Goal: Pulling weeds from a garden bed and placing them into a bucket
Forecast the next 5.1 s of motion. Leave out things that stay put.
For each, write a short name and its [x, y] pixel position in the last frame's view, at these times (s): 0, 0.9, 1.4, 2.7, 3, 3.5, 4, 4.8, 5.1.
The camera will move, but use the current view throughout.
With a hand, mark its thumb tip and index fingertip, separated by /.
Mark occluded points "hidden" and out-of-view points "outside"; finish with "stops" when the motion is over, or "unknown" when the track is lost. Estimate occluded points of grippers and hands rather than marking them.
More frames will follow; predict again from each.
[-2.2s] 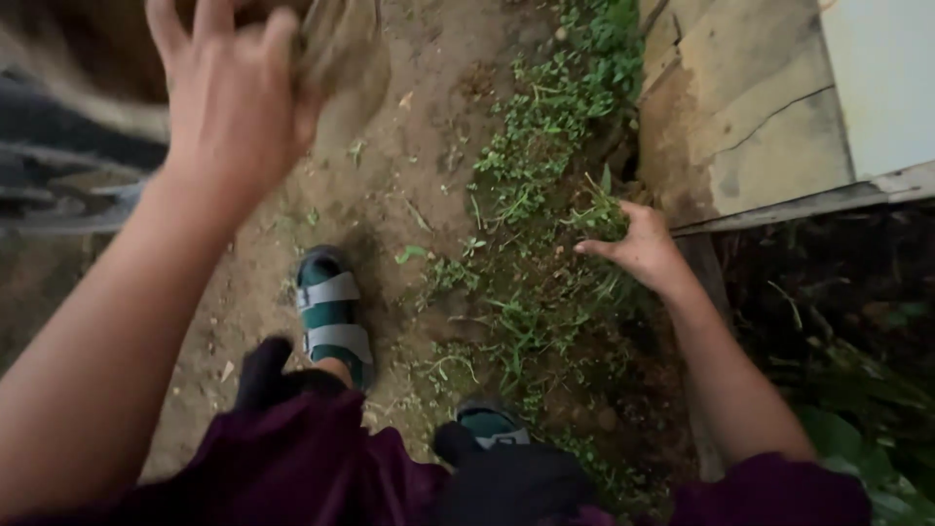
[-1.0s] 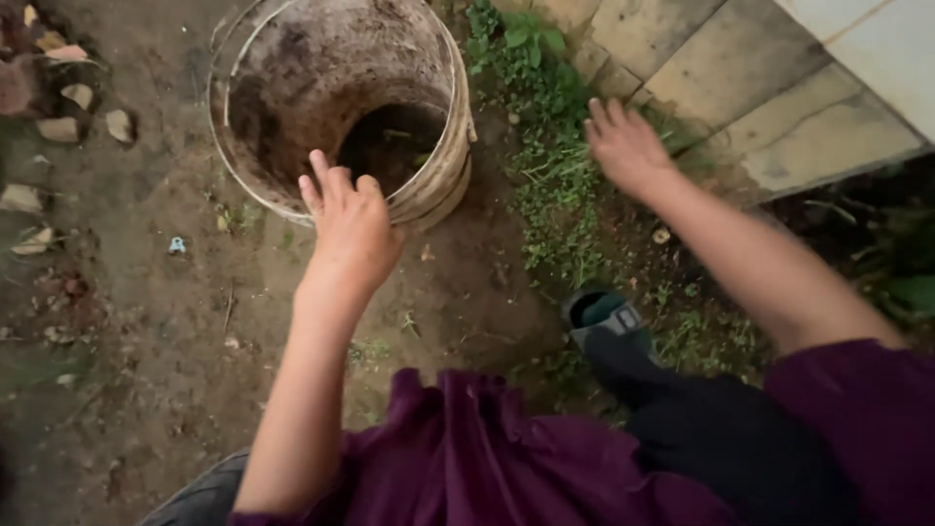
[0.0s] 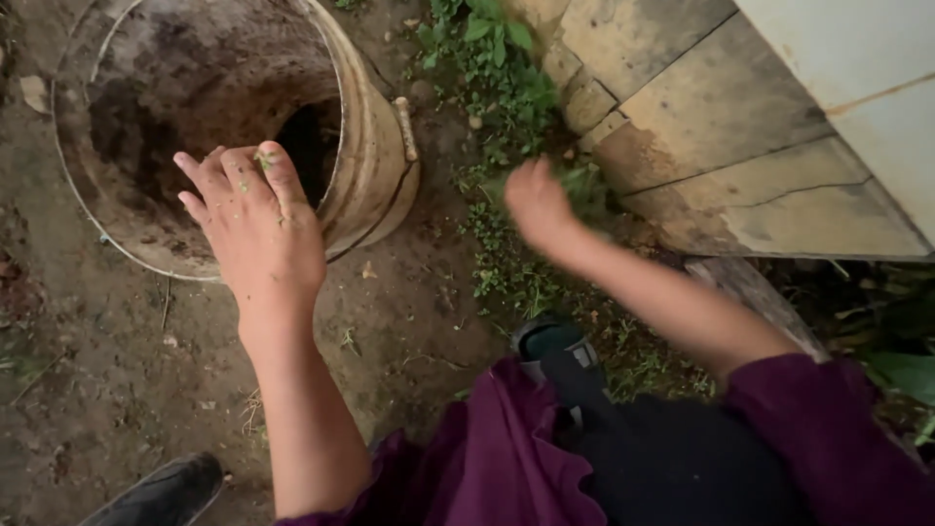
bunch of green weeds: [567, 190] [550, 211] [570, 199] [522, 181] [568, 190] [570, 184] [516, 158] [528, 66] [531, 66]
left hand: [269, 156]/[275, 165] [279, 141]/[279, 163] [280, 141]/[281, 153] [284, 141]/[285, 159] [284, 141]/[278, 148] [286, 140]/[277, 151] [289, 141]/[282, 157] [287, 157]/[279, 169] [287, 156]/[279, 170]
right hand: [542, 190]/[531, 186] [538, 213]/[526, 205] [568, 195]/[560, 163] [518, 187]/[508, 184] [573, 198]/[567, 177] [570, 183]/[564, 177] [516, 160]/[502, 154] [500, 74]/[478, 30] [505, 71]/[504, 36]

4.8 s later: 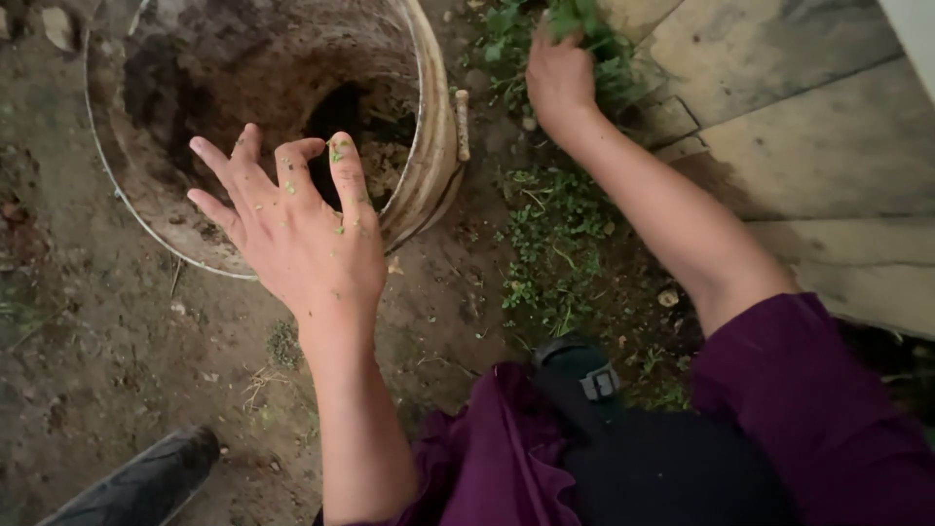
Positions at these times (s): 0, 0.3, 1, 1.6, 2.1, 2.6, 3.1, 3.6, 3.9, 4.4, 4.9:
bunch of green weeds: [590, 61] [591, 60] [538, 152] [580, 76] [567, 74] [531, 62] [521, 37] [538, 17] [521, 71] [535, 49] [548, 60]
right hand: [558, 66]/[543, 14] [562, 62]/[567, 24] [535, 156]/[526, 146] [559, 51]/[567, 24] [545, 71]/[540, 70] [494, 59]/[482, 41] [495, 34]/[486, 12] [519, 10]/[509, 10] [504, 67]/[495, 59] [512, 54]/[512, 19] [533, 65]/[536, 24]

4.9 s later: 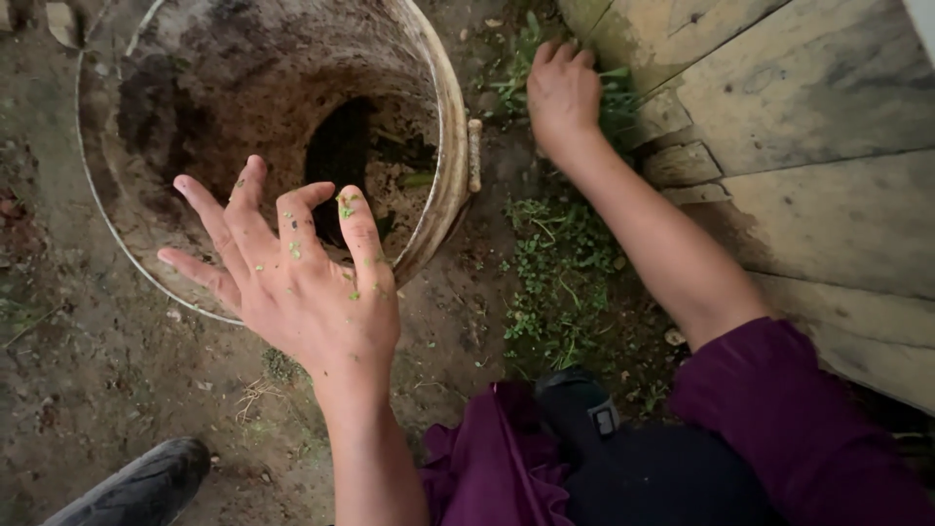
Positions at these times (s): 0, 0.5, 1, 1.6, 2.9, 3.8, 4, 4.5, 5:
bunch of green weeds: [570, 83] [582, 77] [575, 117] [549, 160] [541, 131] [594, 131] [592, 130] [508, 254] [534, 222]
left hand: [343, 192]/[342, 193] [341, 207]/[341, 204] [334, 205]/[337, 203] [333, 209]/[337, 206] [327, 211]/[336, 207] [332, 202]/[331, 203] [330, 205]/[331, 204] [331, 200]/[330, 200] [338, 208]/[327, 196]
right hand: [554, 88]/[559, 47] [587, 74]/[577, 68] [574, 120]/[572, 97] [560, 157]/[547, 153] [560, 128]/[534, 121] [585, 115]/[593, 103] [593, 115]/[589, 118] [522, 260]/[508, 249] [544, 230]/[529, 221]

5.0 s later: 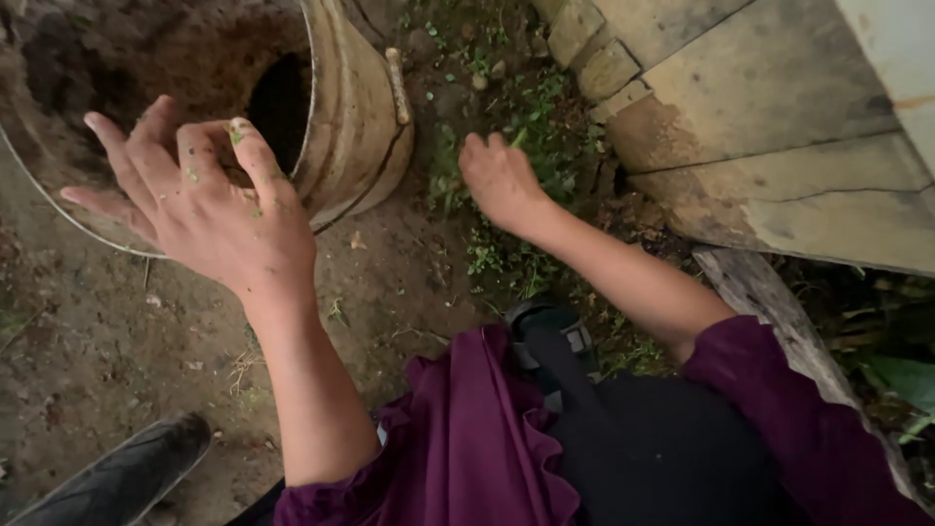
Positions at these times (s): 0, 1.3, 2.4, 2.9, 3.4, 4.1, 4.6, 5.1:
bunch of green weeds: [485, 164] [516, 108] [533, 136] [549, 152] [533, 149] [581, 148] [474, 156] [497, 89]
left hand: [237, 128]/[243, 133] [238, 124]/[242, 123] [241, 132]/[236, 115] [241, 131]/[242, 120] [242, 128]/[243, 116] [229, 120]/[229, 126] [240, 122]/[232, 113] [242, 127]/[241, 117]
right hand: [496, 171]/[480, 164] [551, 133]/[527, 125] [563, 168]/[543, 140] [566, 162]/[570, 151] [538, 170]/[547, 159] [599, 165]/[605, 155] [487, 181]/[476, 146] [503, 116]/[506, 96]

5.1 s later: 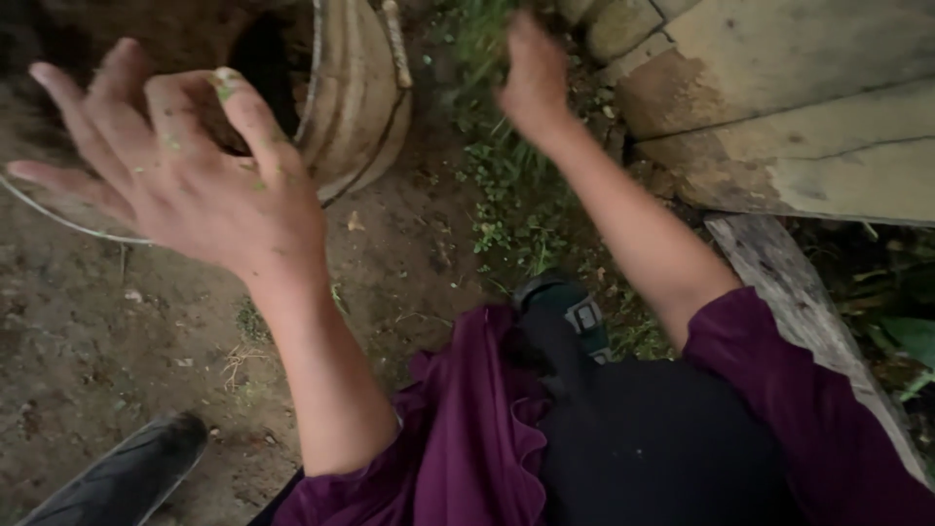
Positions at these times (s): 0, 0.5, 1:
bunch of green weeds: [494, 53] [473, 34] outside
left hand: [223, 87]/[218, 81] [230, 81]/[236, 83] [229, 79]/[234, 81]
right hand: [500, 84]/[504, 60] [500, 37]/[480, 23] [522, 21]/outside

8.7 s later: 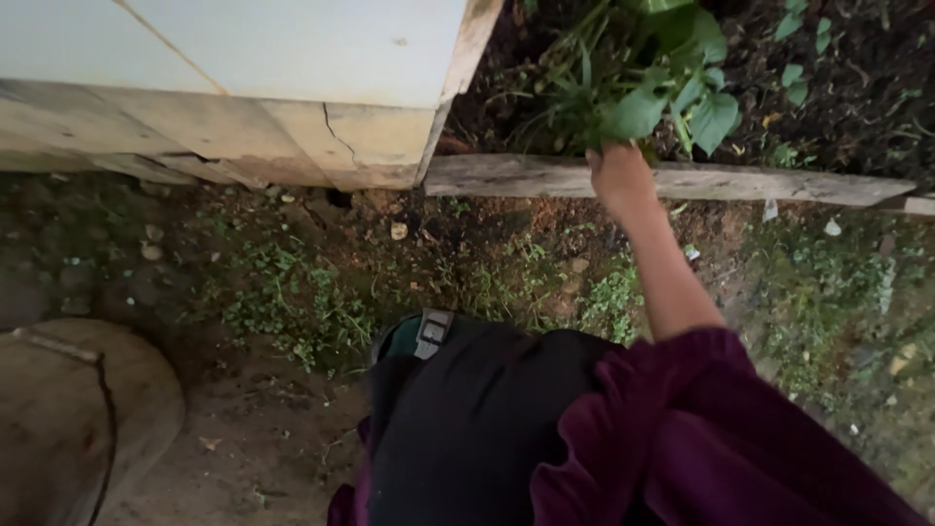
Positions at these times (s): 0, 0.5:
bunch of green weeds: [599, 117] [583, 88]
right hand: [588, 151]/[599, 167] [589, 148]/[586, 97]

